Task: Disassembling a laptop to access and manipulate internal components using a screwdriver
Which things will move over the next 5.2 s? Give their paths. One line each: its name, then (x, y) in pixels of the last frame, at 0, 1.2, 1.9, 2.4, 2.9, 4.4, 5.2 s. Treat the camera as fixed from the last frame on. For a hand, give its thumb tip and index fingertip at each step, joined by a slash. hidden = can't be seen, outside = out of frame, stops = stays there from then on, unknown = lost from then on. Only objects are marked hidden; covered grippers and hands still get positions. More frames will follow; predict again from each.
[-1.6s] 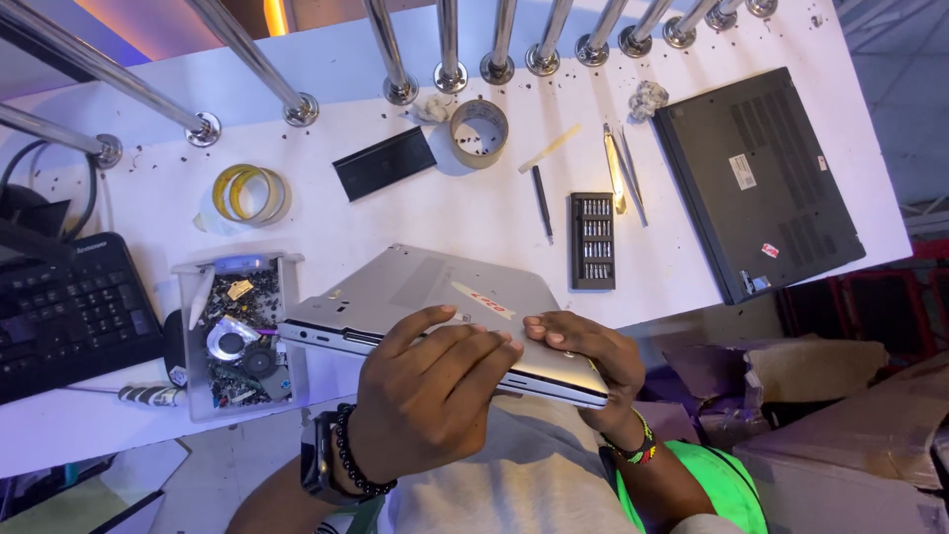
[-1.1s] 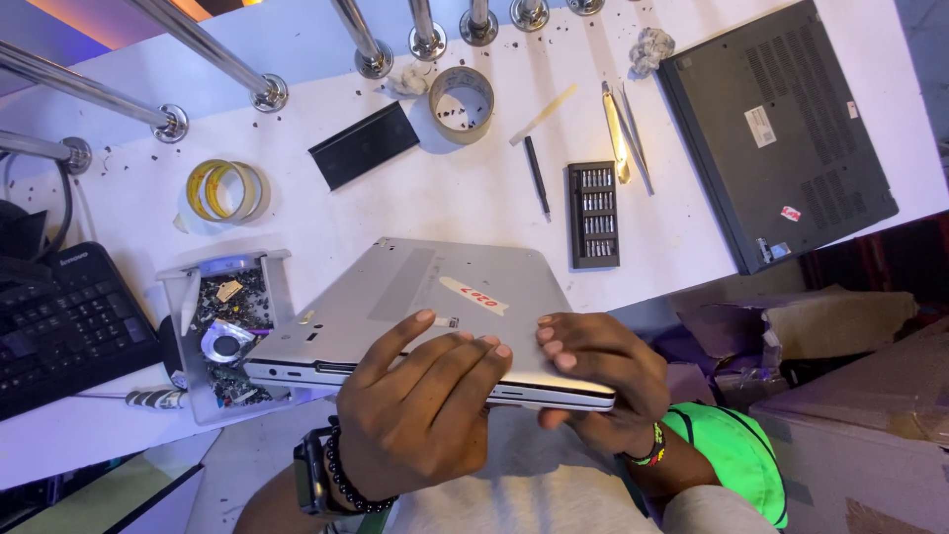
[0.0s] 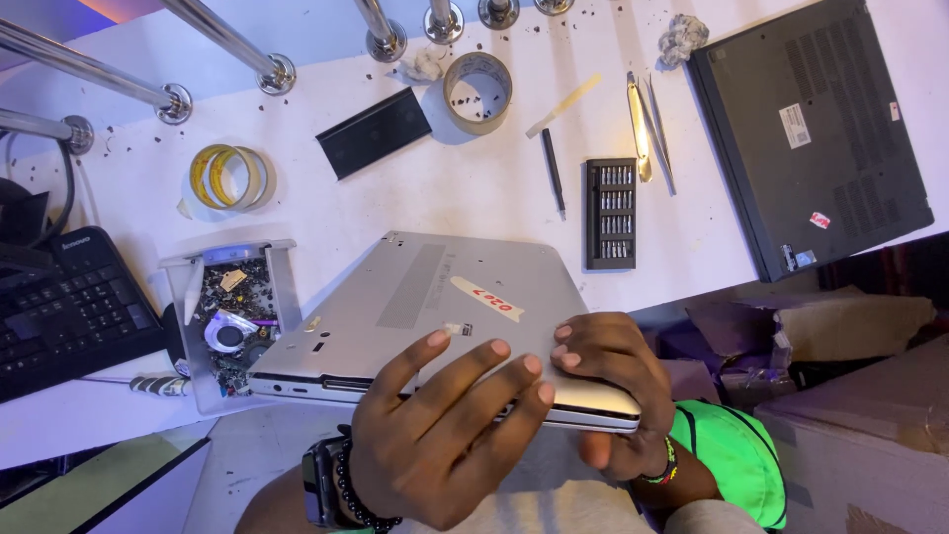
silver laptop: (445, 334) (449, 357) (476, 347) (478, 342) (491, 343) (490, 350) (402, 369)
silver laptop bottom cover: (449, 316) (436, 348) (441, 337) (445, 329) (444, 329) (442, 346) (410, 360)
left hand: (529, 421)/(546, 397) (462, 433)/(428, 410) (371, 436)/(322, 403) (378, 412)/(320, 400) (375, 425)/(311, 380) (378, 423)/(311, 408) (359, 399)/(209, 401)
right hand: (596, 456)/(569, 362) (580, 425)/(557, 379) (606, 390)/(593, 354) (624, 382)/(590, 352) (646, 372)/(609, 333) (620, 388)/(593, 348) (493, 494)/(481, 442)

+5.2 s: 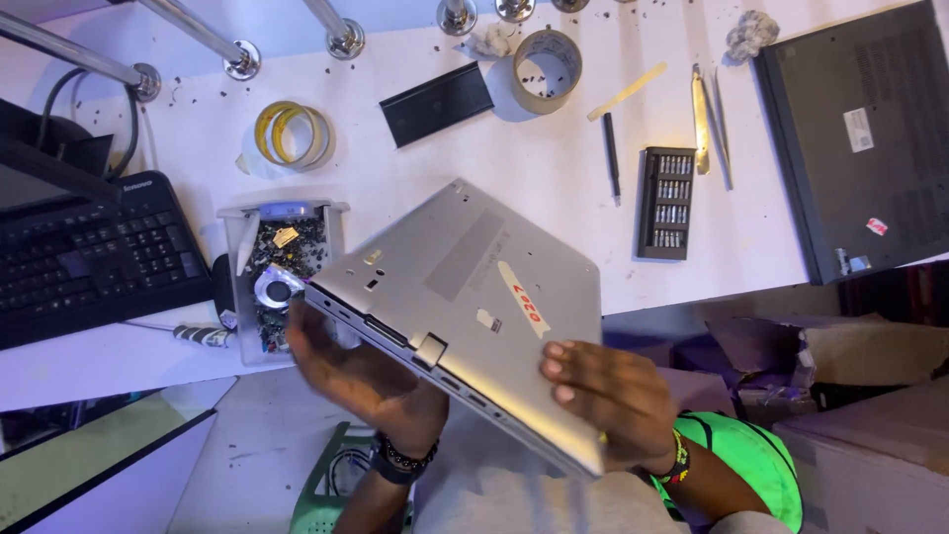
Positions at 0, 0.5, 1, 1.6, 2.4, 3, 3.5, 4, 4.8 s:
silver laptop: (474, 319) (462, 287) (485, 281) (489, 250) (513, 236) (512, 233) (512, 233) (512, 233) (522, 232)
silver laptop bottom cover: (489, 307) (456, 284) (432, 304) (489, 236) hidden hidden (663, 317) (723, 322) (923, 213)
left hand: (432, 342)/(293, 327) (364, 359)/(417, 343) (365, 326)/(392, 304) (377, 303)/(364, 276) (405, 283)/(393, 266) (449, 352)/(439, 314) (514, 388)/(515, 323) (550, 379)/(549, 330) (490, 339)/(480, 309)
right hand: (568, 442)/(556, 392) (416, 444)/(385, 448) (402, 450)/(392, 421) (537, 413)/(530, 369) unknown

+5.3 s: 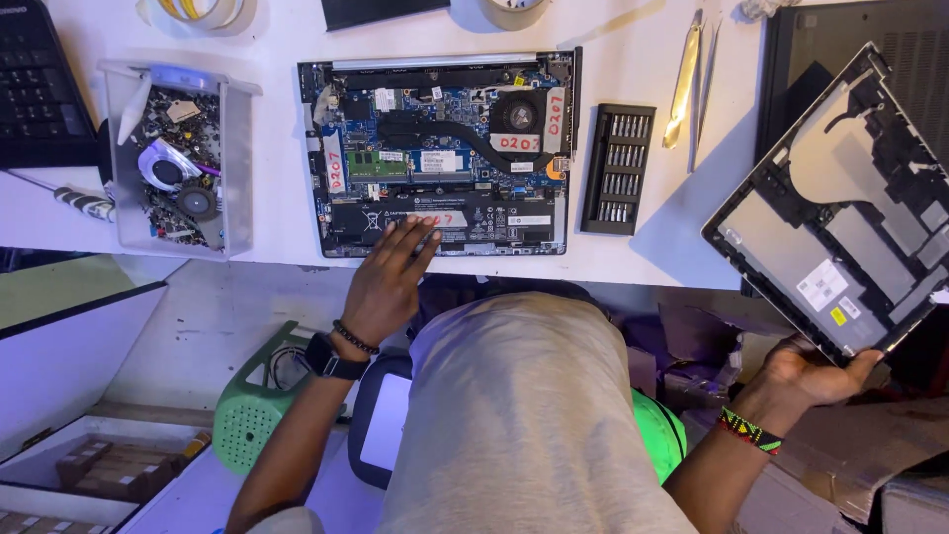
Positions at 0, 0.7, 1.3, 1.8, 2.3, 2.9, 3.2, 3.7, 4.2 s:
silver laptop: (439, 156) (441, 158) (441, 158) (441, 158) (449, 147) (437, 187) (406, 183) (401, 163) (385, 157)
silver laptop bottom cover: (841, 205) (832, 190) (834, 180) (826, 179) stops
left hand: (399, 273)/(435, 233) (446, 262)/(449, 223) (446, 246)/(444, 216) (435, 246)/(424, 249) (377, 252)/(362, 219) (310, 265)/(333, 247) (251, 255)/(244, 205) (242, 224)/(230, 179) (207, 215)/(212, 178)
right hand: (878, 353)/(877, 319) (874, 324)/(877, 297) (877, 359)/(871, 332) (565, 253)/(589, 229) (434, 237)/(439, 202) (480, 273)/(472, 238) (498, 230)/(536, 175) (507, 188)/(550, 126) (510, 200)/(557, 140)

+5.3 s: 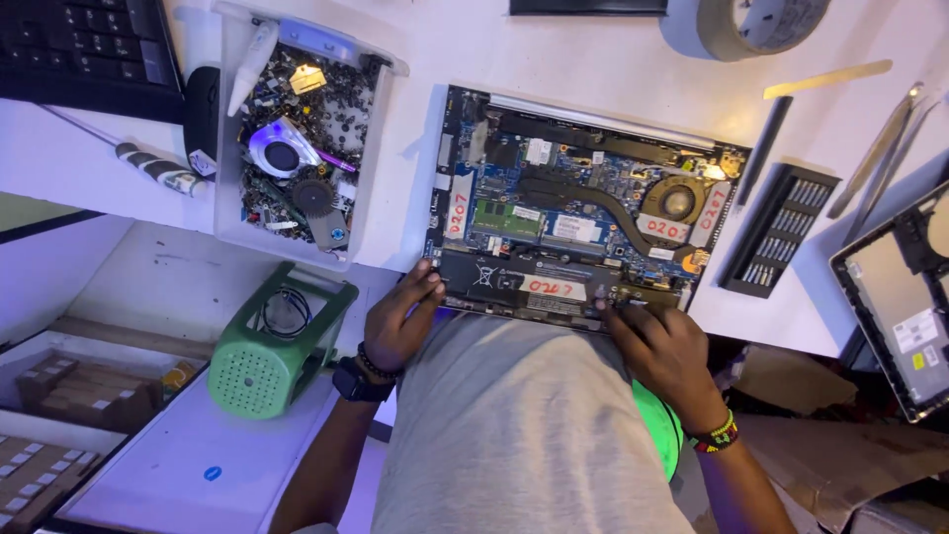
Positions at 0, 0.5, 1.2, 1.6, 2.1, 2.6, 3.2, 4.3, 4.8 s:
black precision screwdriver: (762, 150) (762, 150) (752, 144) (751, 144) (871, 172) (766, 304) (733, 294) (750, 310) (747, 300)
left hand: (434, 296)/(442, 287) (449, 295)/(454, 280) (577, 312)/(592, 299) (583, 302)/(588, 297) (615, 310)/(622, 292) (651, 309)/(655, 291) (659, 304)/(666, 286) (761, 346)/(802, 342) (758, 318)/(774, 319)
right hand: (618, 329)/(608, 314) (656, 308)/(666, 279) (752, 167)/(772, 141) (757, 159)/(775, 139) (833, 194)/(841, 162) (755, 296)/(766, 295) (719, 284)/(731, 288) (702, 291)/(696, 284) (704, 278)/(701, 279)

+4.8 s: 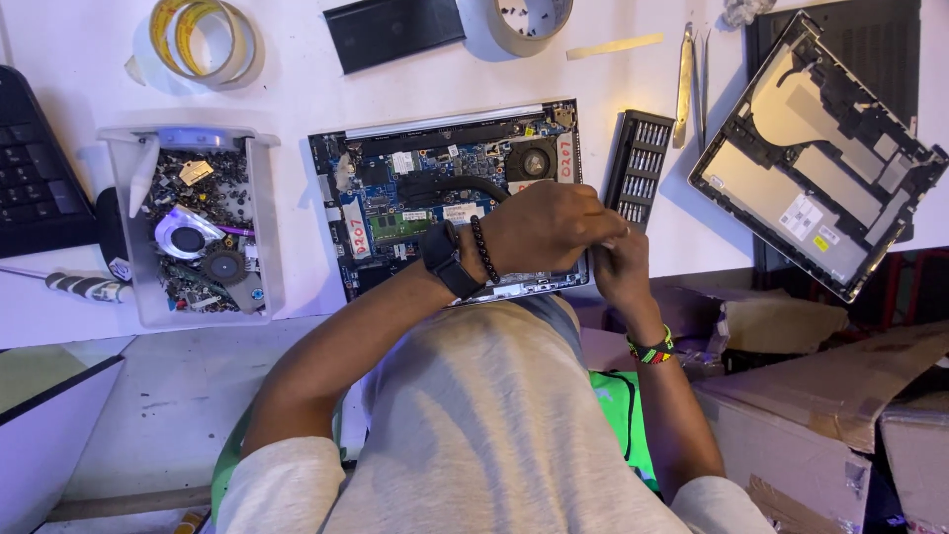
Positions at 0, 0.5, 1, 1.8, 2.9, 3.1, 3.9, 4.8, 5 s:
black precision screwdriver: (612, 237) (615, 239) (613, 231) (606, 216) (602, 196) (599, 202) (587, 228) (567, 211) (521, 223)
left hand: (606, 241)/(616, 237) (602, 251)/(624, 242) (590, 250)/(624, 240) (630, 234)/(589, 210) (371, 113)/(377, 103) (364, 72)/(382, 68) (481, 286)/(483, 273) (452, 290)/(456, 280) (430, 293)/(437, 282)
right hand: (588, 237)/(585, 238) (597, 242)/(597, 243) (590, 237)/(588, 241) (598, 231)/(598, 233) (585, 206)/(591, 191) (580, 214)/(582, 200) (552, 231)/(577, 219) (543, 217)/(563, 206) (491, 234)/(509, 220)

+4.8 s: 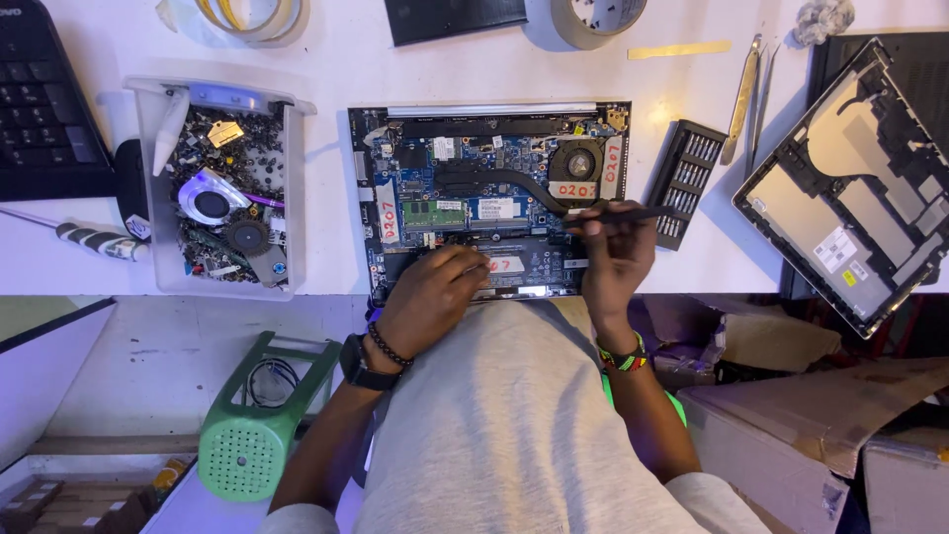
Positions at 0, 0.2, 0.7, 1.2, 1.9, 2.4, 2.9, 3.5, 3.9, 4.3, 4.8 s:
black precision screwdriver: (618, 217) (568, 224) (544, 234) (509, 233) (482, 248) (506, 232) (495, 227) (496, 234) (486, 247) (495, 231) (499, 258)
left hand: (484, 283)/(489, 272) (463, 284)/(470, 273) (462, 292)/(468, 279) (459, 300)/(467, 285) (455, 273)/(449, 251) (455, 260)/(477, 246) (428, 248)/(450, 232) (438, 251)/(457, 234) (434, 252)/(452, 234) (427, 254)/(446, 234) (450, 296)/(465, 271)
right hand: (592, 220)/(613, 210) (536, 231)/(556, 219) (514, 240)/(530, 230) (482, 238)/(495, 230) (466, 251)/(471, 241) (486, 235)/(489, 226) (477, 235)/(488, 225) (480, 238)/(487, 232) (471, 246)/(485, 241) (485, 236)/(495, 228) (504, 265)/(512, 249)

